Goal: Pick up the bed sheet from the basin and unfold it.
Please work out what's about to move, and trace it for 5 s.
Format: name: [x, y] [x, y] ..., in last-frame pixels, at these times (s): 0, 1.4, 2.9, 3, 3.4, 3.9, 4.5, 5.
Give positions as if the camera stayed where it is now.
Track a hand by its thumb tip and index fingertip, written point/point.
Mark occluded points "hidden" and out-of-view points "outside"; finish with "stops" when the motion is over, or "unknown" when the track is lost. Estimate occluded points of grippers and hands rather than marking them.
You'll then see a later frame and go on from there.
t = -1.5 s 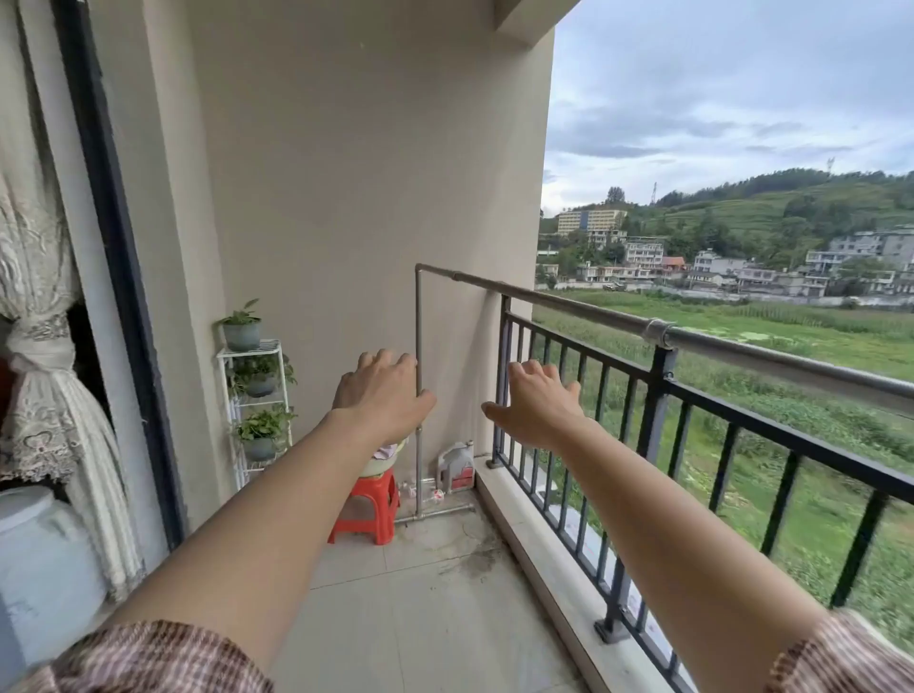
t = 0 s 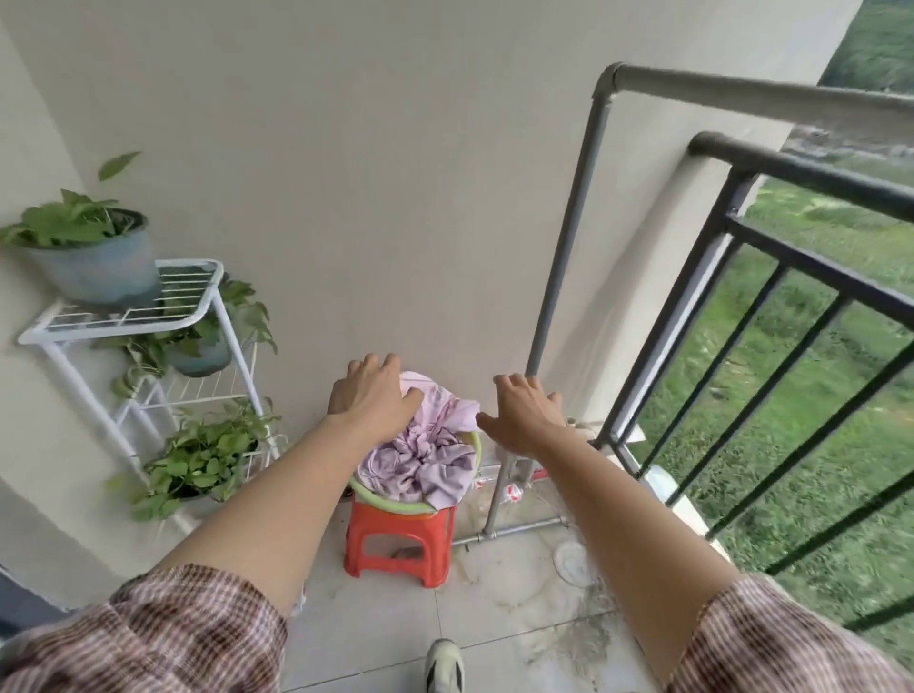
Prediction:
pink floral bed sheet: [423, 450] [422, 450] [398, 378] [399, 353] [398, 295] [393, 221] [392, 303] [387, 230]
left hand: [417, 383]/[396, 362] [402, 383]/[407, 386] unknown
right hand: [475, 411]/[496, 383] [465, 389]/[463, 394] [466, 348]/[462, 354] [474, 309]/[471, 317] [486, 222]/[479, 227] [451, 108]/[449, 120] [439, 324]/[441, 324] [443, 126]/[430, 118]

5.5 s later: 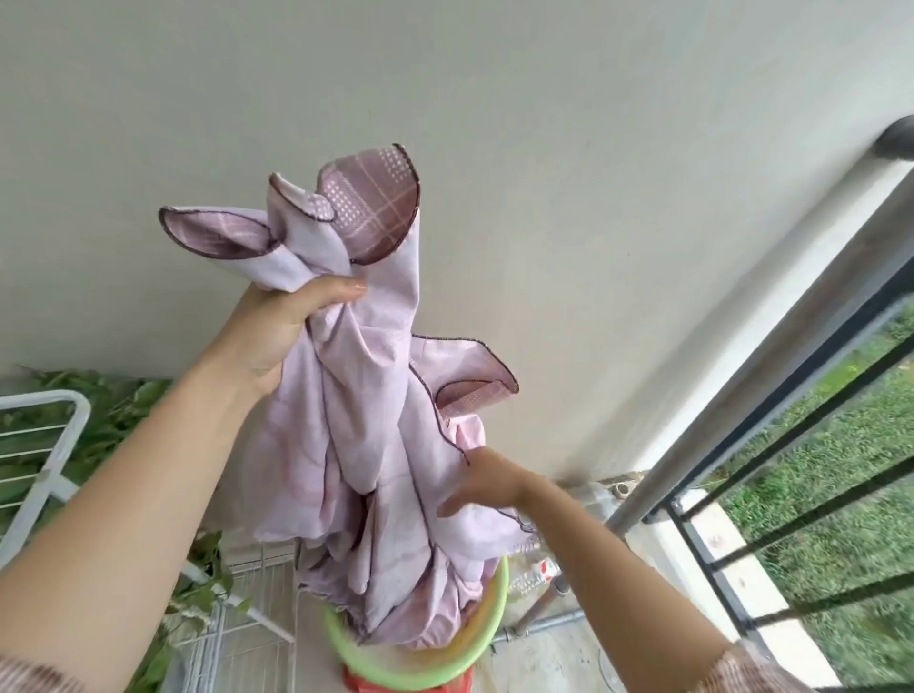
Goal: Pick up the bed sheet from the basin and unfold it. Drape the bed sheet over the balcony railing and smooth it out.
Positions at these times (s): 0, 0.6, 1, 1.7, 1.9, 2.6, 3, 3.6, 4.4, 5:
pink floral bed sheet: [378, 429] [388, 403] [398, 436] [370, 321] [366, 322] [381, 191] outside hidden hidden hidden
left hand: [367, 283]/[345, 289] [366, 279]/[365, 252] [369, 301]/[371, 286] [276, 31]/[301, 30] outside [310, 294]/[341, 231] outside unknown
right hand: [444, 510]/[455, 489] [458, 168]/[507, 207] [450, 304]/[441, 275] outside [336, 159]/outside outside unknown

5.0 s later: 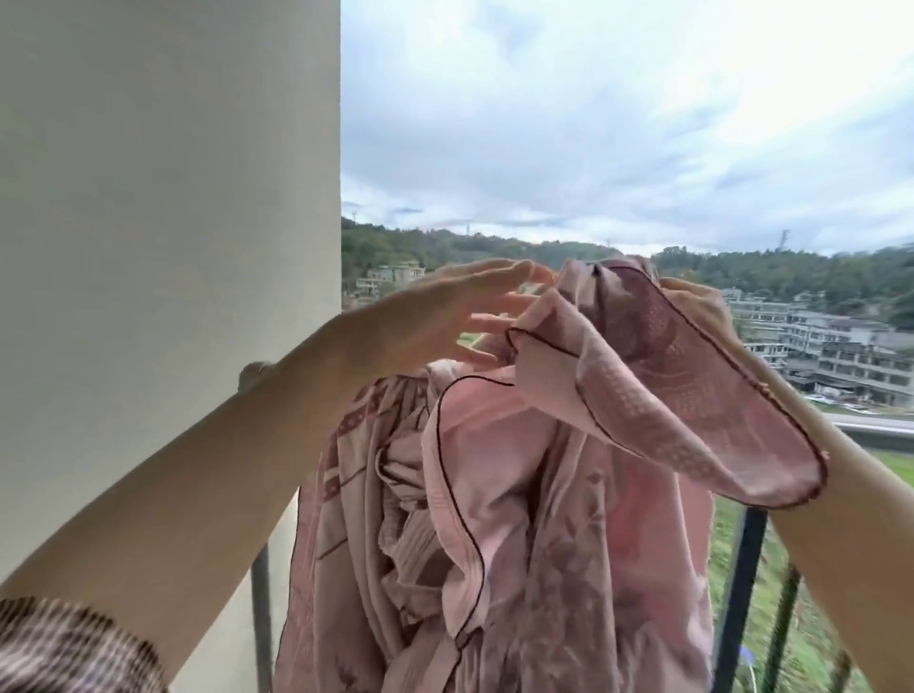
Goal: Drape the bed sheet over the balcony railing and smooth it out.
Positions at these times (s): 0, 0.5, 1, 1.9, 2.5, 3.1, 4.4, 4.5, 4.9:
pink floral bed sheet: [514, 493] [514, 538] [525, 515] [606, 574] [789, 615] [751, 581] [783, 639] [765, 659] [692, 618]
left hand: [527, 281]/[549, 301] [483, 421]/[478, 363] [458, 396]/[458, 378] [635, 411]/[617, 392] [857, 457]/[808, 411] [882, 438]/[850, 417] [781, 400]/[762, 382] [720, 407]/[702, 390] [445, 412]/[407, 386]
right hand: [637, 289]/[631, 291] [650, 326]/[647, 338] [804, 307]/[782, 300] [901, 405]/[872, 398] outside outside [895, 432]/[864, 415] [829, 440]/[803, 423] [599, 422]/[590, 401]

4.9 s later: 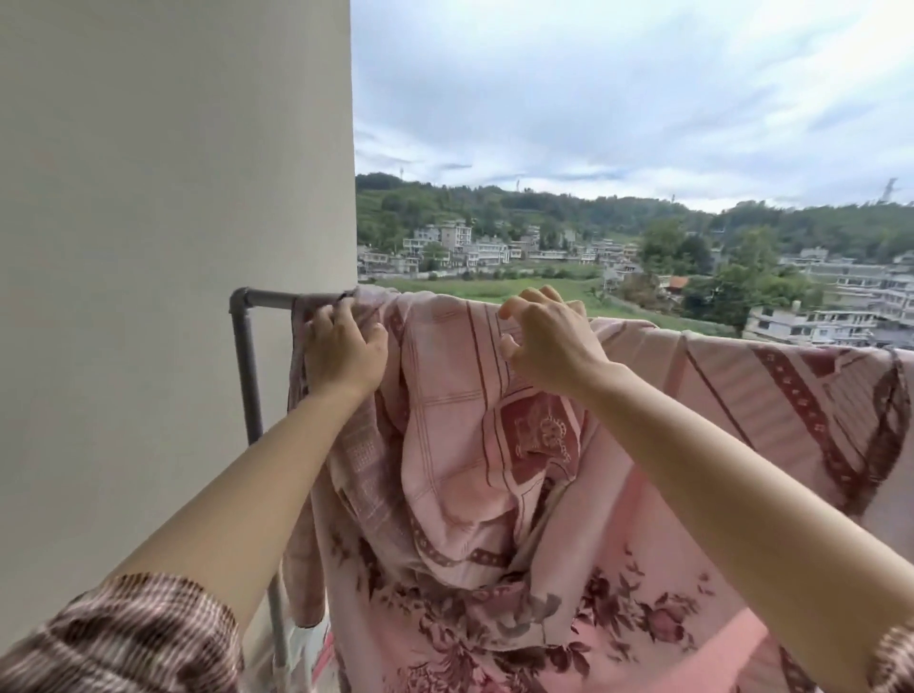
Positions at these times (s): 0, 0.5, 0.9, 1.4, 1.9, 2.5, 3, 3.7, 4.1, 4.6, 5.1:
pink floral bed sheet: [571, 500] [443, 440] [375, 437] [387, 436] [404, 414] [425, 418] [483, 415] [471, 471] [510, 494] [694, 503] [740, 515]
left hand: [374, 321]/[348, 300] [313, 305]/[325, 312] [154, 268]/[183, 282] [181, 290]/[207, 304] [234, 313]/[204, 310] [403, 291]/[418, 289] [448, 272]/[444, 276] [515, 291]/[521, 275] [644, 363]/[658, 329] outside [911, 399]/[907, 439]
right hand: [503, 330]/[504, 315] [401, 298]/[399, 303] [471, 272]/[478, 293] [417, 279]/[429, 295] [401, 276]/[426, 295] [486, 294]/[499, 312] [585, 273]/[597, 287] [567, 305]/[566, 324] [805, 381]/[793, 374] outside outside/[881, 396]

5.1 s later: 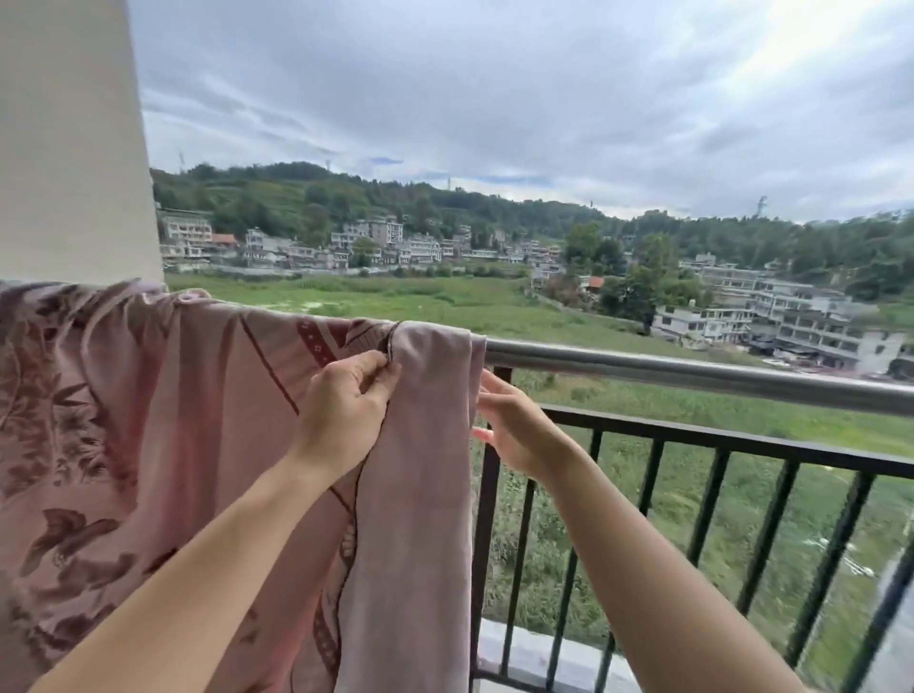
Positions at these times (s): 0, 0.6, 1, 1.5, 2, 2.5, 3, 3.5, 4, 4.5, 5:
pink floral bed sheet: [236, 486] [391, 506] [520, 549] [526, 590] [565, 577] [636, 621] [662, 610] [810, 628] [904, 638] outside outside
left hand: [397, 364]/[383, 401] [580, 279]/[571, 299] [770, 395]/[752, 361] [775, 422]/[746, 407] [773, 459]/[784, 441] [824, 478]/[827, 458] outside/[902, 529] outside outside outside outside
right hand: [447, 401]/[438, 365] [595, 340]/[578, 334] [688, 430]/[664, 419] [654, 490]/[650, 482] [732, 467]/[731, 485] [832, 462]/[832, 462] [867, 569]/[844, 556] [893, 425]/[896, 476] outside outside outside

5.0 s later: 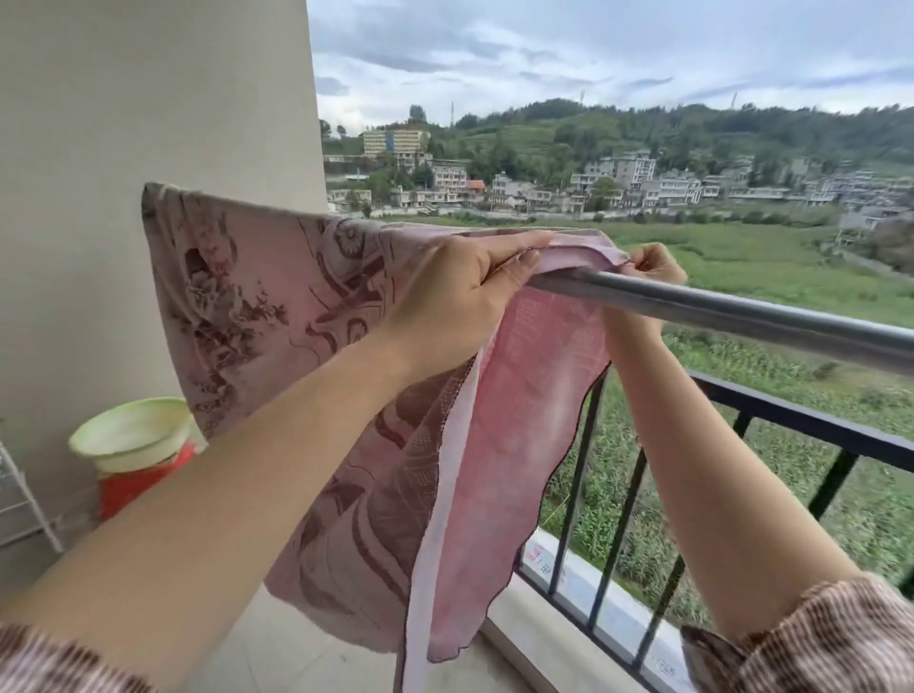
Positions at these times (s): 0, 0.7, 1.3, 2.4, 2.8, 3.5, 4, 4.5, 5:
pink floral bed sheet: [364, 400] [411, 443] [413, 478] [445, 420] [445, 420] [445, 420] [445, 420] [445, 420] [181, 236]
left hand: [534, 251]/[547, 228] [561, 337]/[578, 252] [711, 550]/[718, 413] outside [607, 557]/[644, 537] [154, 368]/[182, 356] [122, 263]/[136, 250] [110, 224]/[117, 219] [129, 209]/[133, 209]
right hand: [618, 264]/[624, 266] [805, 345]/[781, 355] [829, 435]/[806, 468] outside [809, 582]/[825, 607] [252, 338]/[260, 343] [192, 236]/[192, 236] [147, 195]/[153, 189] [138, 178]/[147, 180]

